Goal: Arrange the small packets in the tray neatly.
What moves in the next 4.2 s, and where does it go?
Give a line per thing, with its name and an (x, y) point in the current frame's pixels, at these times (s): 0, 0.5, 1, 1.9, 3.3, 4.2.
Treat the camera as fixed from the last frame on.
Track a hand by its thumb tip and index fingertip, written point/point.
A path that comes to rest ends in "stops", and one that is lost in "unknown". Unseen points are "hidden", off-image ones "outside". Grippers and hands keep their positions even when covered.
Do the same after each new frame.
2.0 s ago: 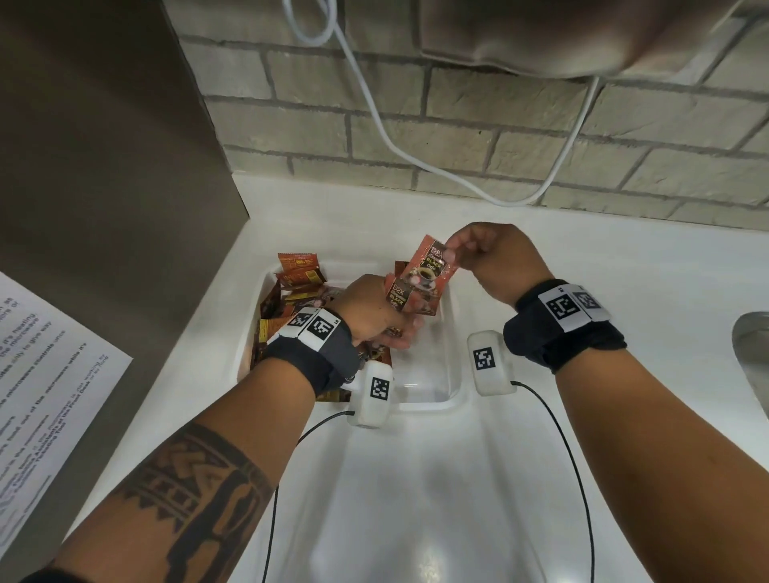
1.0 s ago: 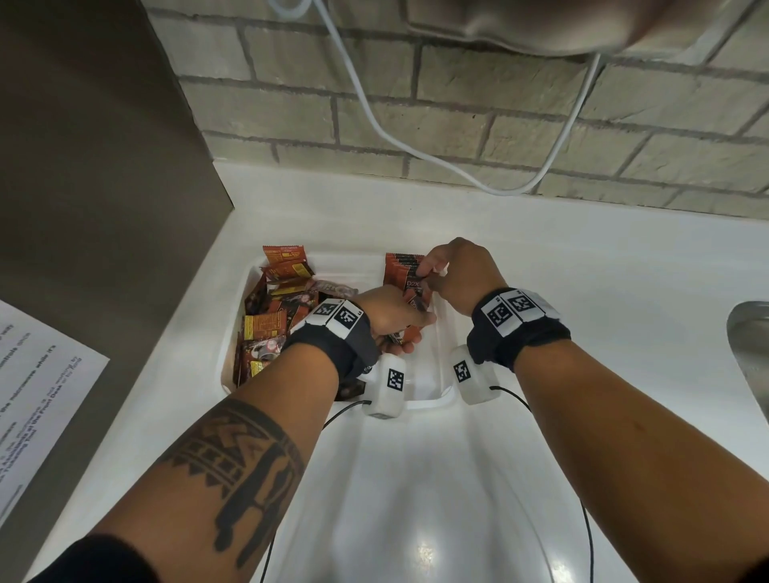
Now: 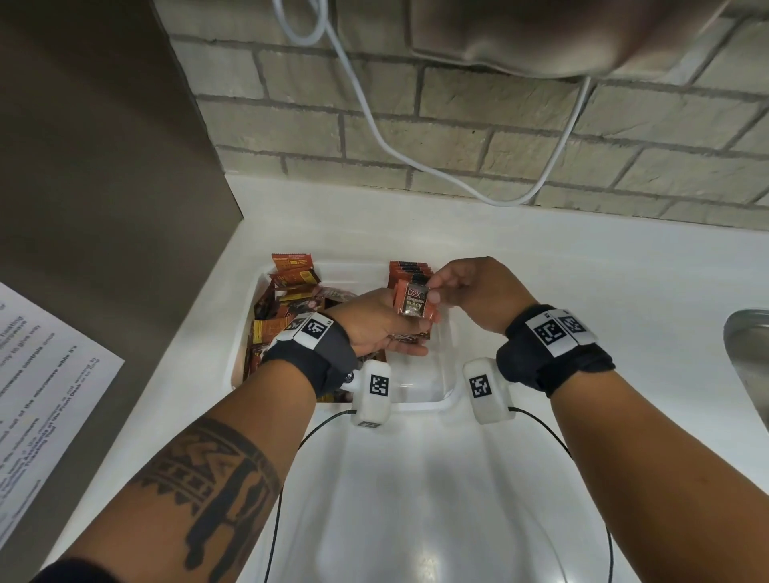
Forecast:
small bunch of orange coffee packets: (408, 328) (392, 296) (401, 350) (403, 348) hidden hidden
left hand: (429, 328)/(438, 313) (420, 336)/(412, 325) (432, 338)/(419, 337) (434, 335)/(423, 337) (423, 325)/(401, 341) (438, 325)/(431, 335)
right hand: (429, 294)/(430, 293) (443, 275)/(440, 280) (439, 284)/(430, 291) (432, 292)/(425, 283) (444, 278)/(436, 286) (432, 292)/(430, 286)

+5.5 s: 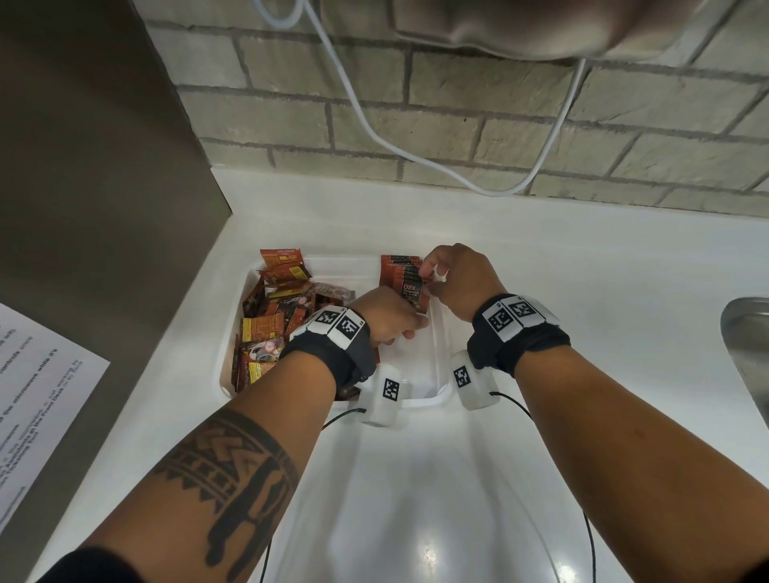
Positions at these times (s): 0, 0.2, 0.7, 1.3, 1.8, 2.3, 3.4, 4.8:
left hand: (426, 316)/(416, 325) (426, 317)/(418, 323) (422, 318)/(416, 324) (431, 318)/(423, 324) (429, 321)/(421, 330) (428, 325)/(417, 336) (310, 322)/(335, 311) (333, 368)/(330, 331)
right hand: (430, 285)/(425, 275) (426, 287)/(422, 276) (426, 291)/(423, 278) (428, 286)/(423, 278) (427, 291)/(421, 280) (430, 292)/(426, 277) (355, 341)/(362, 355) (371, 318)/(391, 330)

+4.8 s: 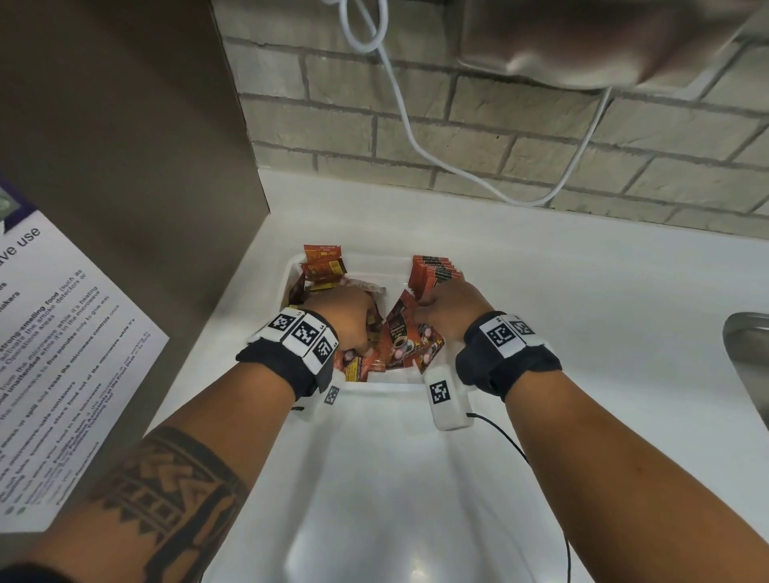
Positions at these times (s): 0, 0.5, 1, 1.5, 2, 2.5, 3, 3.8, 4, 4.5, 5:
bunch of orange coffee packets: (408, 333) (406, 302) (401, 280) (394, 282) (382, 283) (373, 293) (386, 304) (405, 300) (402, 282) (432, 278) (414, 288)
left hand: (371, 354)/(366, 322) (383, 261)/(383, 263) (401, 271)/(405, 242) (404, 273)/(399, 248) (381, 288)/(381, 248) (374, 301)/(384, 255) (394, 302)/(387, 239) (403, 272)/(402, 247) (365, 269)/(381, 244) (375, 264)/(374, 242) (395, 259)/(409, 243)
right hand: (408, 310)/(424, 323) (409, 288)/(412, 296) (406, 268)/(396, 272) (399, 270)/(413, 268) (436, 276)/(435, 264) (420, 282)/(415, 253) (396, 297)/(404, 269) (400, 284)/(402, 277) (425, 272)/(431, 260) (430, 262)/(435, 244) (401, 275)/(391, 263)

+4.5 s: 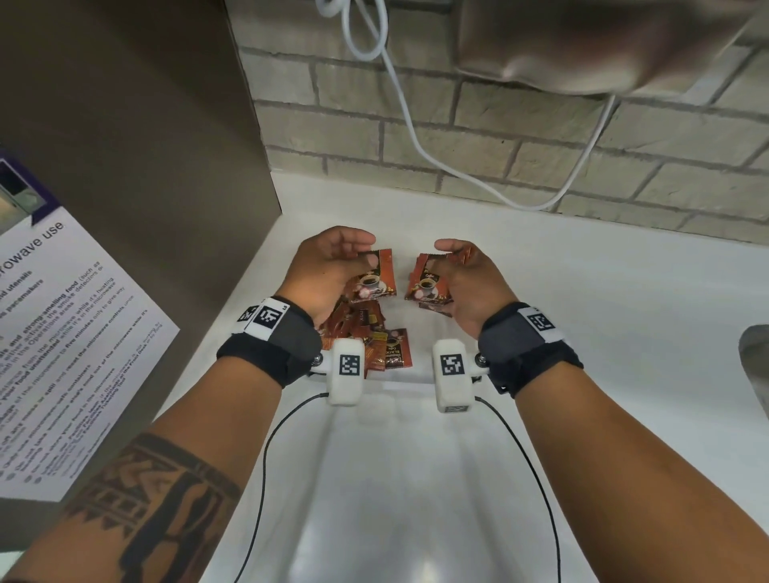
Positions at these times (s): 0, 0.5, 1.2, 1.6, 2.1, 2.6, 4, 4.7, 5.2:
bunch of orange coffee packets: (430, 279) (411, 289) (423, 295) (406, 260) (370, 251) (360, 260) (431, 301) (408, 326) (416, 346)
orange coffee packet: hidden hidden hidden hidden hidden hidden (435, 287) (447, 292) (441, 305)
left hand: (374, 264)/(373, 243) (393, 260)/(407, 245) (429, 312)/(460, 247) (429, 242)/(383, 186) (386, 242)/(394, 231) (379, 255)/(388, 244) (458, 317)/(459, 289) (439, 331)/(438, 330) (454, 336)/(439, 345)
right hand: (428, 264)/(434, 246) (398, 275)/(389, 263) (405, 283)/(398, 276) (409, 264)/(401, 262) (417, 280)/(415, 289) (402, 351)/(417, 348) (441, 278)/(441, 269) (460, 275)/(456, 277) (456, 290)/(446, 295)

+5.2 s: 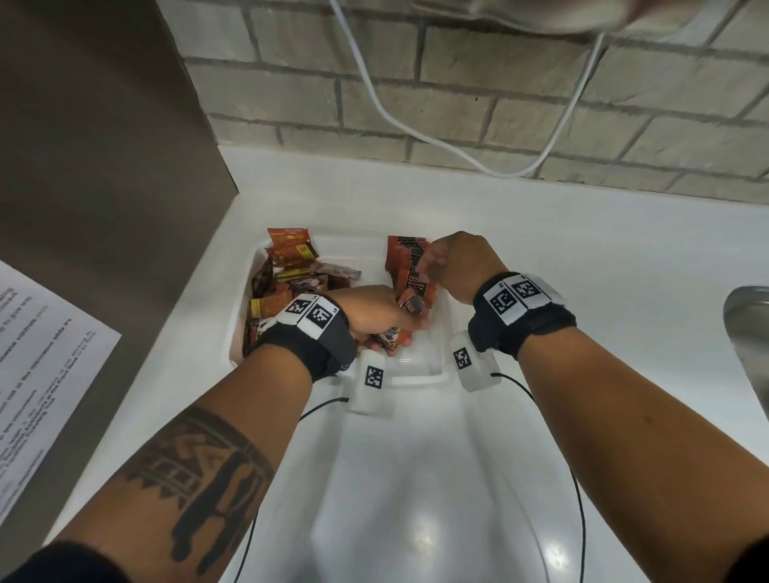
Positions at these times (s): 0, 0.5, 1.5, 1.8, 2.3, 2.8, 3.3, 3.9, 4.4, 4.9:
bunch of orange coffee packets: (389, 335) (393, 326) (397, 326) (398, 326) (396, 329) (404, 313) (400, 302) (381, 304) (388, 334) (394, 332)
orange coffee packet: hidden hidden hidden hidden hidden (410, 289) (414, 275) (427, 274) (417, 277) (417, 278)
left hand: (429, 323)/(414, 333) (431, 307)/(419, 316) (427, 311)/(422, 317) (427, 311)/(423, 315) (426, 315)/(421, 318) (429, 314)/(435, 300) (434, 309)/(434, 281) (415, 306)/(407, 306) (432, 321)/(405, 336) (430, 315)/(407, 330)
right hand: (431, 271)/(420, 277) (425, 270)/(420, 263) (422, 279)/(425, 265) (439, 272)/(427, 270) (433, 273)/(428, 265) (417, 283)/(420, 277) (425, 271)/(431, 265) (438, 256)/(436, 256) (433, 266)/(422, 273) (427, 276)/(422, 268)

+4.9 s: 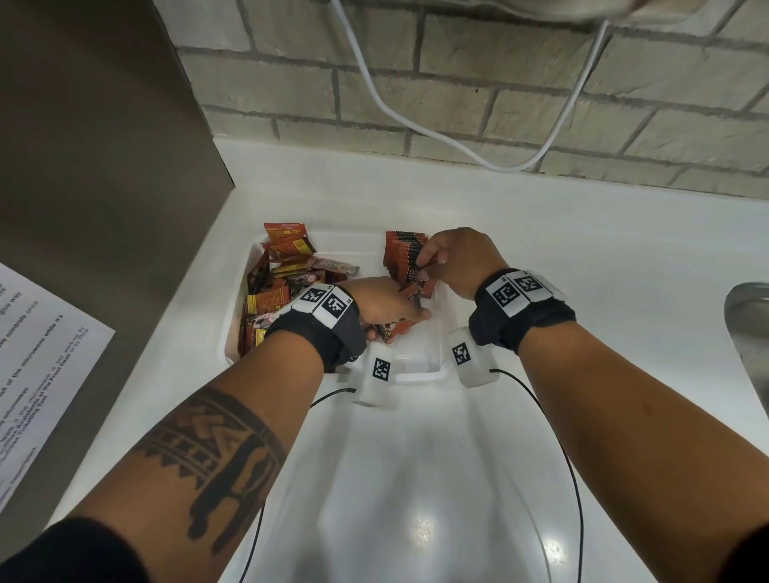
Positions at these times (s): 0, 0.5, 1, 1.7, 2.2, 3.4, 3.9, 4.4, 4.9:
bunch of orange coffee packets: (392, 328) (391, 327) (396, 297) (400, 283) (383, 266) (392, 330) stops
orange coffee packet: hidden hidden (401, 285) (424, 286) (418, 265) (417, 282) stops
left hand: (428, 311)/(405, 326) (424, 308)/(413, 324) (400, 238)/(414, 279) (430, 316)/(435, 295) (415, 292)/(414, 283) (432, 313)/(416, 324) (423, 314)/(417, 319) (426, 311)/(419, 317) (426, 318)/(420, 322)
right hand: (425, 272)/(421, 264) (430, 261)/(431, 255) (418, 282)/(420, 273) (422, 257)/(421, 263) (430, 240)/(426, 245) (424, 274)/(416, 276) (426, 273)/(425, 264) (433, 279)/(429, 266) (433, 272)/(429, 264)

